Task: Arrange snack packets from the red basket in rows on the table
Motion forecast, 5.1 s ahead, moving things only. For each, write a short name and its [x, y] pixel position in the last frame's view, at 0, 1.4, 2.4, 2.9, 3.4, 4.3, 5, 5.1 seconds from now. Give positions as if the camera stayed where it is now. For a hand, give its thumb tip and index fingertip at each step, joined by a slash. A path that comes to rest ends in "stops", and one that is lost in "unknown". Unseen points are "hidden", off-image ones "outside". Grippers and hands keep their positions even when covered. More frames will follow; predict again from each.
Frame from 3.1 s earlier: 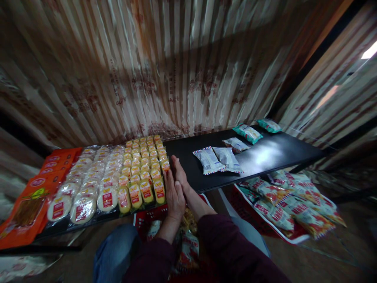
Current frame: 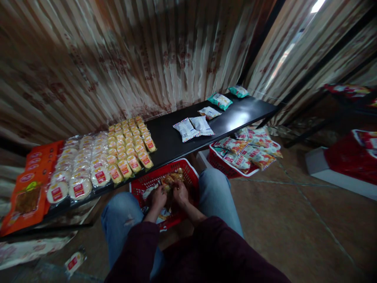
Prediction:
yellow snack packet with red label: [167, 182] [167, 185] [162, 182] [164, 190] [166, 199] [164, 196] [163, 198] [162, 198]
right hand: [177, 189]/[174, 182] [172, 192]/[168, 190] [169, 189]/[165, 183] unknown

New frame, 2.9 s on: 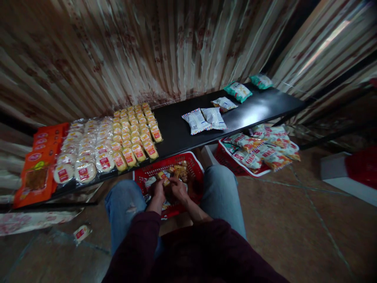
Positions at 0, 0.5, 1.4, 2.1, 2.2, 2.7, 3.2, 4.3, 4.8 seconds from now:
yellow snack packet with red label: [167, 181] [168, 190] [167, 187] [166, 189] [165, 189] [161, 194] [161, 193] [166, 189] [172, 186]

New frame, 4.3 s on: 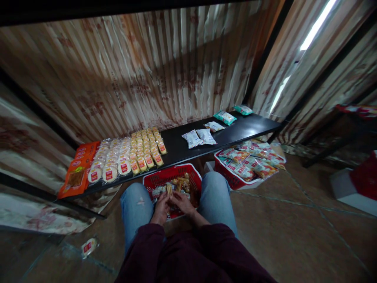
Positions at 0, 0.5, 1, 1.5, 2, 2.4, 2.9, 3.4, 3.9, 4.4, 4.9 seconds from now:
yellow snack packet with red label: [170, 191] [175, 189] [178, 185] [176, 170] [170, 159] [169, 152] [166, 151] stops
left hand: [170, 196]/[168, 192] [170, 197]/[170, 191] [173, 192]/[174, 187] [172, 179]/[174, 175] [169, 170]/[170, 163] [168, 165]/[169, 156] [169, 166]/[169, 155] [165, 168]/[169, 160] [164, 167]/[168, 161] [164, 168]/[168, 165] [162, 166]/[165, 162]
right hand: [169, 198]/[169, 195] [177, 192]/[177, 189] [179, 188]/[181, 182] [179, 174]/[179, 170] [174, 162]/[173, 159] [171, 157]/[171, 153] [169, 154]/[168, 151] [168, 154]/[167, 151] [167, 153]/[167, 151] [167, 151]/[167, 148] [165, 146]/[166, 143]

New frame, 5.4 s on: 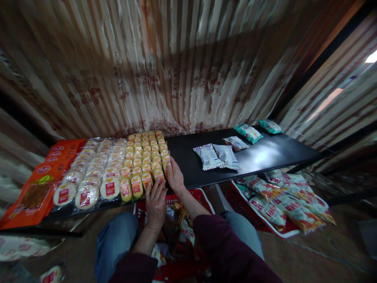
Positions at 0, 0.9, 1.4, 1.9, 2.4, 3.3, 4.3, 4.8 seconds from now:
yellow snack packet with red label: [166, 167] [167, 170] [168, 173] [168, 173] [167, 168] [166, 170] [169, 174] [169, 174]
left hand: [162, 195]/[169, 191] [164, 198]/[171, 194] [164, 199]/[171, 189] [164, 191]/[169, 185] [164, 188]/[169, 185] [164, 190]/[169, 187] [178, 222]/[185, 222] [177, 227]/[179, 217]
right hand: [170, 164]/[168, 157] [175, 168]/[174, 161] [178, 179]/[175, 171] [175, 174]/[173, 167] [171, 167]/[169, 159] [169, 168]/[169, 160] [185, 214]/[181, 210] unknown

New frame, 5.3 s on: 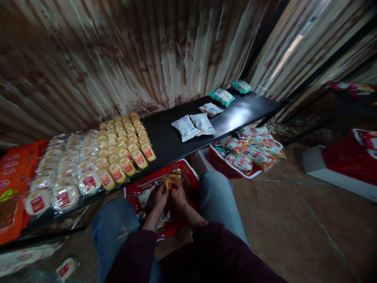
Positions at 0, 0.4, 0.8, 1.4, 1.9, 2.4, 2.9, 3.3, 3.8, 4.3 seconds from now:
yellow snack packet with red label: [167, 183] [163, 196] [163, 211] [159, 206] [163, 207] [160, 203] [156, 202] [157, 201] [154, 202] [163, 197]
left hand: [169, 191]/[167, 185] [163, 197]/[161, 192] [161, 209]/[161, 202] [152, 205]/[149, 200] [159, 204]/[155, 198] [157, 199]/[155, 198] [155, 196]/[157, 195] [151, 196]/[155, 195] [149, 197]/[155, 195] [160, 201]/[162, 196]

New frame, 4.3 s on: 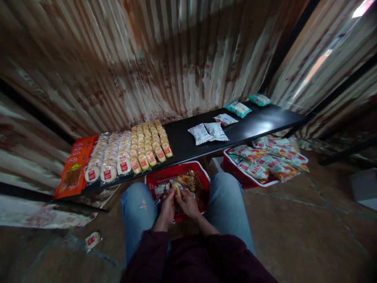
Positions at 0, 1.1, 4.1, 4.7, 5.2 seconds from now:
yellow snack packet with red label: [177, 189] [181, 174] [164, 123] stops
left hand: [174, 191]/[176, 188] [181, 182]/[179, 174] [175, 124]/[173, 120] unknown
right hand: [177, 195]/[176, 192] [183, 178]/[183, 173] unknown

